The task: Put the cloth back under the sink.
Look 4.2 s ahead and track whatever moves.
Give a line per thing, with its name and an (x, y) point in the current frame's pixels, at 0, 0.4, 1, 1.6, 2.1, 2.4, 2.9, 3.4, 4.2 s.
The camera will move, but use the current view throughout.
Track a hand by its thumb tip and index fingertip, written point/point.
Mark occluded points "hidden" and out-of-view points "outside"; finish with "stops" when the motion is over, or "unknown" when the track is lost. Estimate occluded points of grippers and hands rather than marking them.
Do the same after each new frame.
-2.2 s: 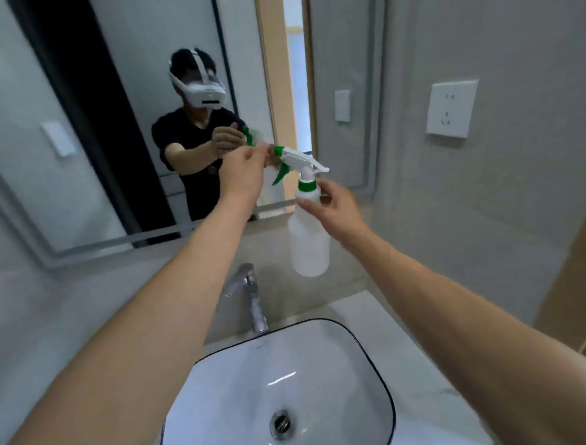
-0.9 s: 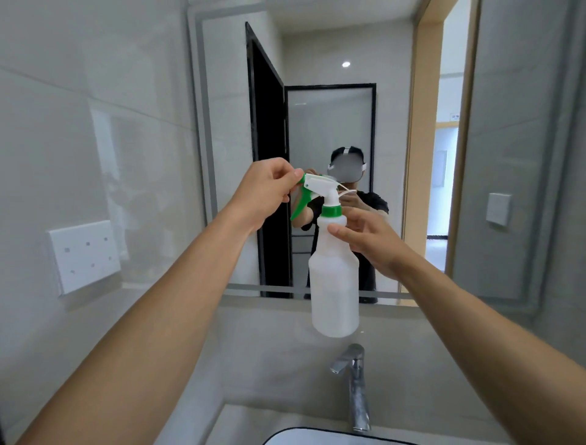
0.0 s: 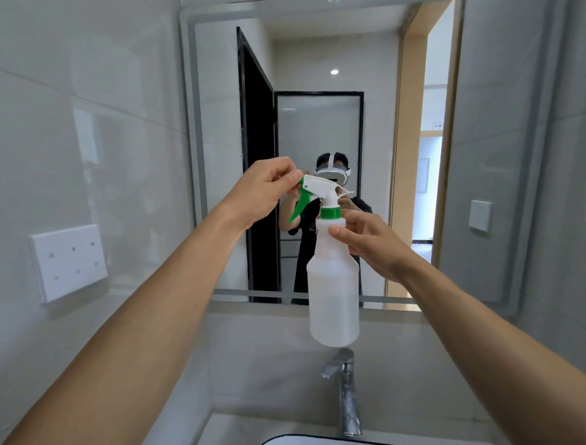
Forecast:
white spray bottle with green trigger: (332, 272) (330, 272) (334, 259) (331, 257) (291, 351) outside hidden hidden outside
left hand: (296, 173)/(294, 189) (298, 175)/(302, 187) (295, 233)/(308, 233) (348, 286)/(311, 267) (319, 392)/(248, 354) outside unknown
right hand: (330, 230)/(321, 224) (322, 222)/(318, 223) (330, 218)/(333, 211) (319, 216)/(325, 216) (270, 322)/(251, 295) outside unknown

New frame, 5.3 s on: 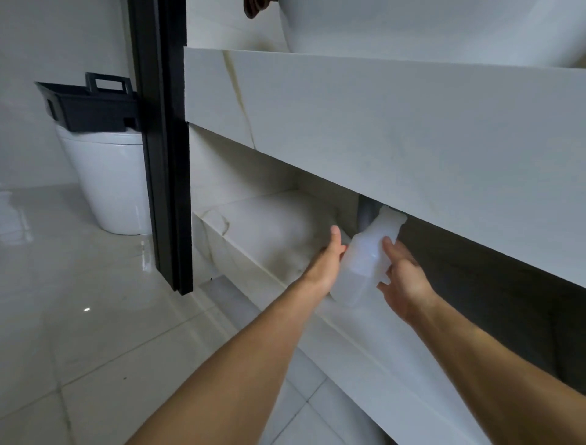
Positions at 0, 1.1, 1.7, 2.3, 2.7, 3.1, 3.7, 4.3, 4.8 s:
left hand: (337, 229)/(364, 255) (333, 241)/(356, 256) (325, 239)/(346, 256) (306, 234)/(332, 250) (182, 195)/(228, 206) outside outside outside outside
right hand: (381, 237)/(378, 234) (428, 280)/(392, 275) (433, 287)/(397, 278) (422, 289)/(393, 278) (317, 228)/(289, 215) outside outside outside outside

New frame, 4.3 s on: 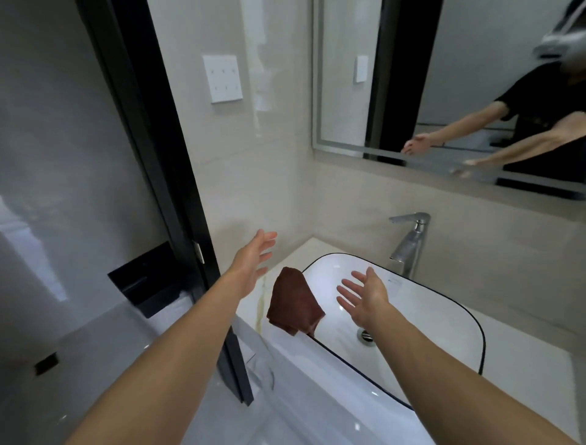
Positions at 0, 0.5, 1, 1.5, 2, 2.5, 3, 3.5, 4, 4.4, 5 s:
brown cloth: (294, 302) (294, 302) (295, 305) (291, 281) (276, 264) (221, 355) (203, 415) outside (294, 424) (306, 405) (315, 400)
left hand: (261, 231)/(279, 235) (280, 273)/(292, 260) (289, 271)/(292, 268) (274, 251)/(278, 250) (248, 240)/(253, 235) (182, 330)/(185, 323) (171, 389)/(172, 383) (217, 425)/(221, 419) (282, 392)/(285, 388) (298, 371)/(300, 369) (307, 371)/(306, 361)
right hand: (367, 270)/(347, 275) (332, 291)/(327, 292) (312, 303)/(311, 294) (313, 274)/(314, 272) (306, 245)/(304, 245) (253, 315)/(250, 316) (233, 374)/(230, 377) (262, 426)/(261, 434) (314, 402)/(316, 404) (328, 385)/(330, 383) (336, 382)/(342, 376)

